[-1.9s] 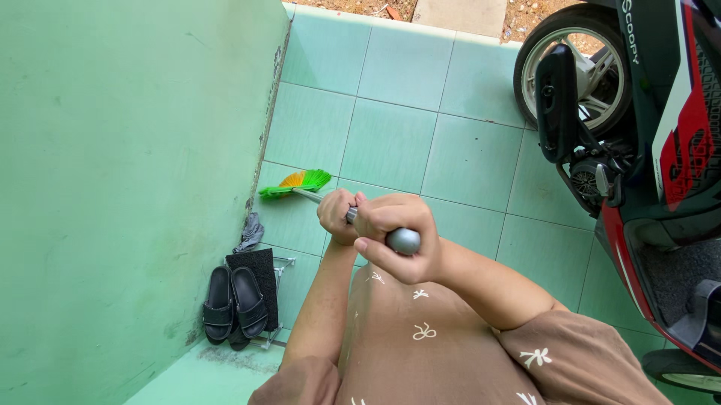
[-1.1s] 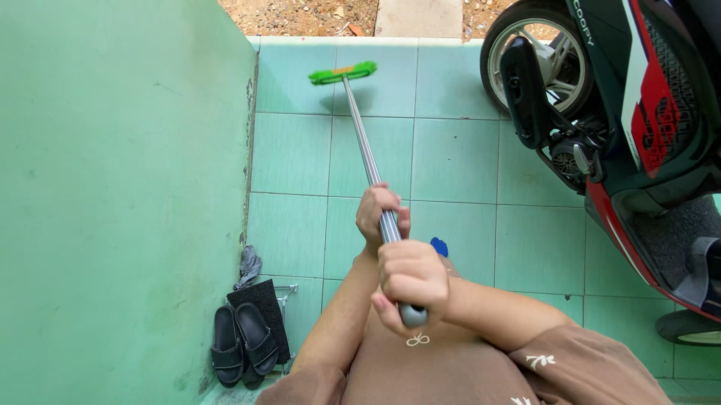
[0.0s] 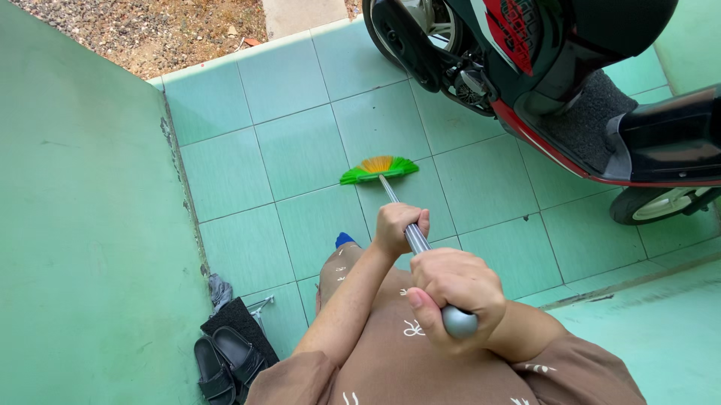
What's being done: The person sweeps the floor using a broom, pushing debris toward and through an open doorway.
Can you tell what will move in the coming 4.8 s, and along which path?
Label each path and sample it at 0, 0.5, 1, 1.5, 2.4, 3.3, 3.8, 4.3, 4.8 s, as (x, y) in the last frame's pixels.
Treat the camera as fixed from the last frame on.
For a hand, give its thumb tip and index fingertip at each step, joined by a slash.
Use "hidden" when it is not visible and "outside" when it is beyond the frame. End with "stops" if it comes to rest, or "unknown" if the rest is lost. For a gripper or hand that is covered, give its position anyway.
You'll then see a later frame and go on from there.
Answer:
green and orange broom with silver handle: (393, 199) (399, 147) (515, 215) (617, 327) (326, 241) (282, 152) (326, 208) (355, 281) (379, 235)
left hand: (426, 212)/(414, 227) (396, 207)/(374, 177) (508, 239)/(507, 233) (569, 344)/(569, 333) (362, 274)/(349, 262) (305, 322)/(282, 302) (323, 393)/(313, 367) (323, 385)/(312, 363) (354, 383)/(333, 364)
right hand: (415, 285)/(438, 310) (404, 212)/(414, 220) (515, 318)/(522, 330) (533, 353)/(539, 370) (351, 325)/(353, 335) (307, 193)/(314, 202) (345, 247)/(353, 259) (367, 358)/(385, 373) (397, 285)/(409, 293)

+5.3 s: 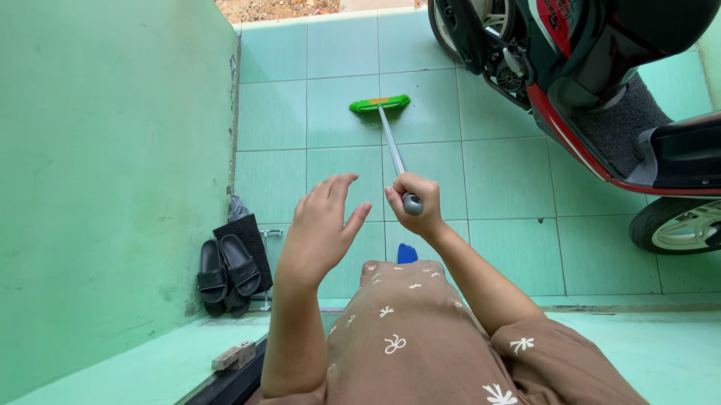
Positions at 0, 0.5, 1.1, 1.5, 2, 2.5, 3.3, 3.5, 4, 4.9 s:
green and orange broom with silver handle: (393, 147) (385, 325) (395, 254) outside outside outside outside outside outside outside
left hand: (368, 206)/(351, 179) (319, 378)/(313, 353) outside/(358, 385) outside outside outside outside outside outside outside
right hand: (387, 192)/(400, 201) outside (397, 314)/(419, 327) outside outside outside outside outside outside outside

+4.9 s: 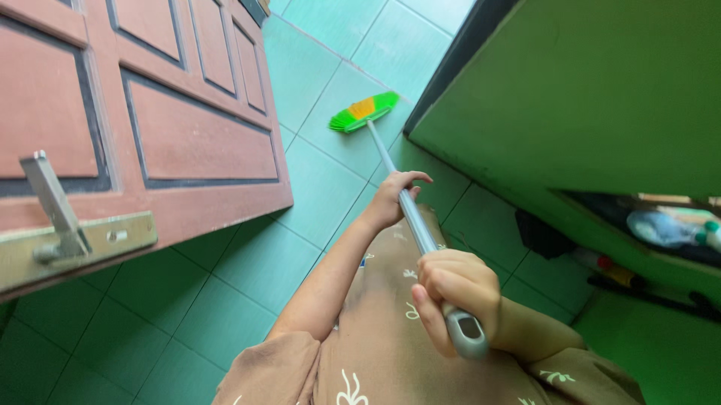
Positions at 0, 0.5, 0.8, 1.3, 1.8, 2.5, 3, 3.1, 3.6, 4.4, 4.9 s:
green and orange broom with silver handle: (390, 166) (384, 308) (373, 324) outside outside outside outside outside outside outside outside
left hand: (415, 191)/(425, 182) (420, 286)/(427, 280) (398, 290)/(407, 284) outside outside outside outside outside outside outside outside
right hand: (421, 285)/(444, 305) outside outside outside outside outside outside outside outside outside outside

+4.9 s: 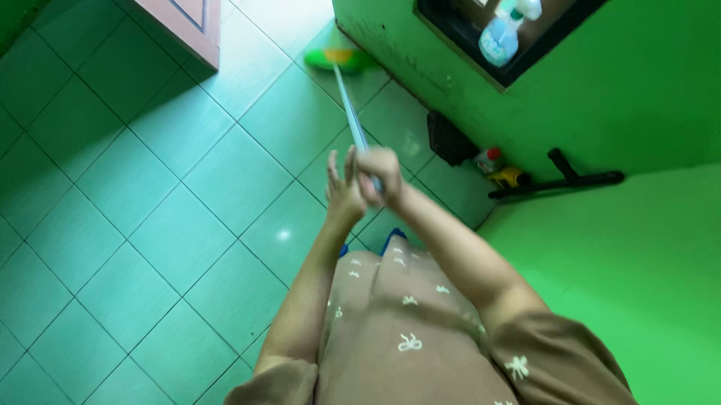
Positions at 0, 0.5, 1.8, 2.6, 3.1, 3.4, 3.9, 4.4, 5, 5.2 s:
green and orange broom with silver handle: (353, 120) (377, 193) (366, 168) (375, 189) (339, 132) (373, 217) (333, 119) (342, 197) (333, 140) (356, 200)
left hand: (366, 183)/(349, 150) (389, 212)/(378, 216) (380, 209)/(371, 199) (398, 214)/(387, 226) (376, 220)/(338, 189) (404, 234)/(391, 241) (347, 214)/(313, 186) (373, 217)/(363, 224) (366, 188)/(359, 183) (429, 241)/(402, 247)
right hand: (363, 177)/(365, 176) (359, 331)/(377, 320) (360, 261)/(369, 258) (367, 303)/(383, 305) (345, 203)/(352, 202) (370, 344)/(399, 347) (319, 179)/(329, 177) (340, 318)/(364, 326) (345, 239)/(360, 242) (439, 374)/(446, 357)

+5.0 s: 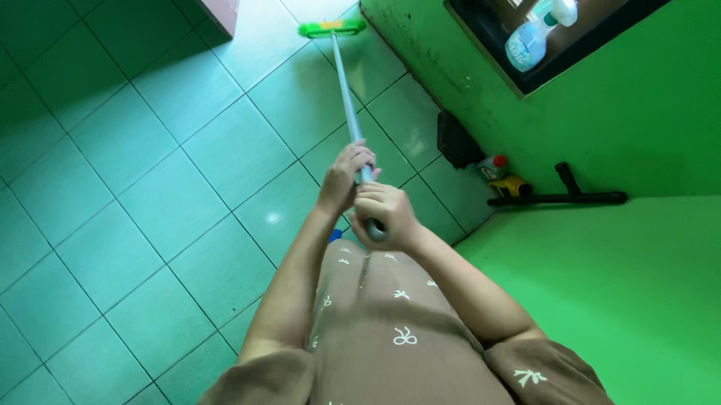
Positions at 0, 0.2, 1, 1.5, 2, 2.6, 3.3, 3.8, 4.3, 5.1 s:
green and orange broom with silver handle: (350, 115) (373, 175) (281, 181) (231, 302) (188, 319) (223, 233) (200, 275) outside (193, 314) outside
left hand: (375, 170)/(369, 164) (438, 227)/(410, 231) (352, 211)/(334, 217) (294, 325)/(281, 329) (264, 356)/(233, 348) (277, 267)/(260, 262) (246, 278)/(234, 285) outside (236, 334)/(227, 327) outside
right hand: (353, 216)/(368, 221) (451, 353)/(457, 337) (316, 322)/(337, 324) outside outside (226, 358)/(230, 360) outside/(180, 400) outside outside outside

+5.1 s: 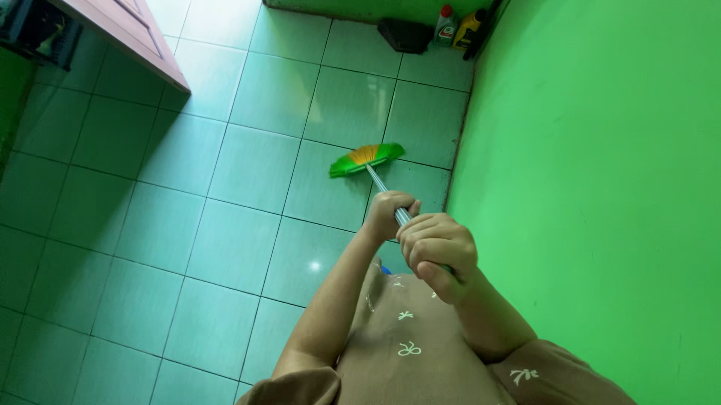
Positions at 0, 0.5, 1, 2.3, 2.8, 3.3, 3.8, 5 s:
green and orange broom with silver handle: (382, 188) (360, 204) (391, 257) outside (391, 372) (423, 275) outside outside
left hand: (418, 203)/(405, 211) (384, 223)/(370, 224) (401, 261)/(397, 265) outside (395, 386)/(390, 388) (374, 369)/(371, 339) outside outside
right hand: (419, 269)/(427, 278) (352, 313)/(368, 303) (360, 376)/(373, 368) outside outside (397, 335)/(399, 346) outside outside

